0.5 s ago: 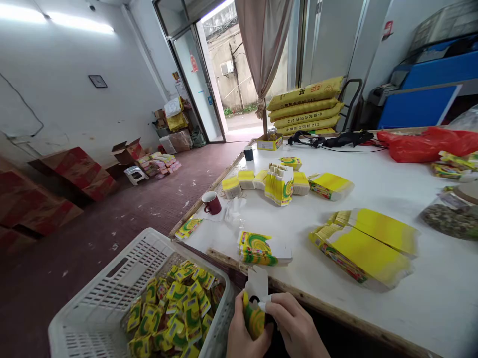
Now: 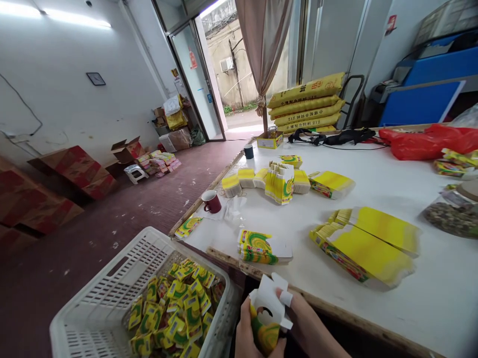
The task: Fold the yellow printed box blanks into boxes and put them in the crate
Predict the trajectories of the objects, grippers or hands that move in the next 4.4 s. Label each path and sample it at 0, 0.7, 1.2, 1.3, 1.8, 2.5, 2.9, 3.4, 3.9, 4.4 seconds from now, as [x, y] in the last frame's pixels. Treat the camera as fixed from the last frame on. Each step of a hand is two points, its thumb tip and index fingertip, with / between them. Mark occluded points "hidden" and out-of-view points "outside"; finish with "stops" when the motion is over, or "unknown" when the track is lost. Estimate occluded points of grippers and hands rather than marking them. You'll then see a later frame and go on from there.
yellow and green printed box: [267, 320] [272, 321] [265, 310] [262, 311] [262, 311] [262, 295] [262, 305] [263, 300] hidden hidden
left hand: [273, 337]/[249, 297] [281, 340]/[265, 307] [268, 326]/[256, 293] [267, 324]/[257, 295] [269, 330]/[262, 295] [247, 297]/[240, 284] [252, 299]/[247, 287] [259, 302]/[250, 288] unknown
right hand: [273, 287]/[265, 303] [271, 297]/[255, 298] [271, 311]/[255, 287] [273, 317]/[254, 293] [279, 329]/[261, 307] [273, 310]/[268, 294] [273, 319]/[267, 293] [270, 288]/[270, 279] [270, 250]/[273, 245] [267, 250]/[271, 240]

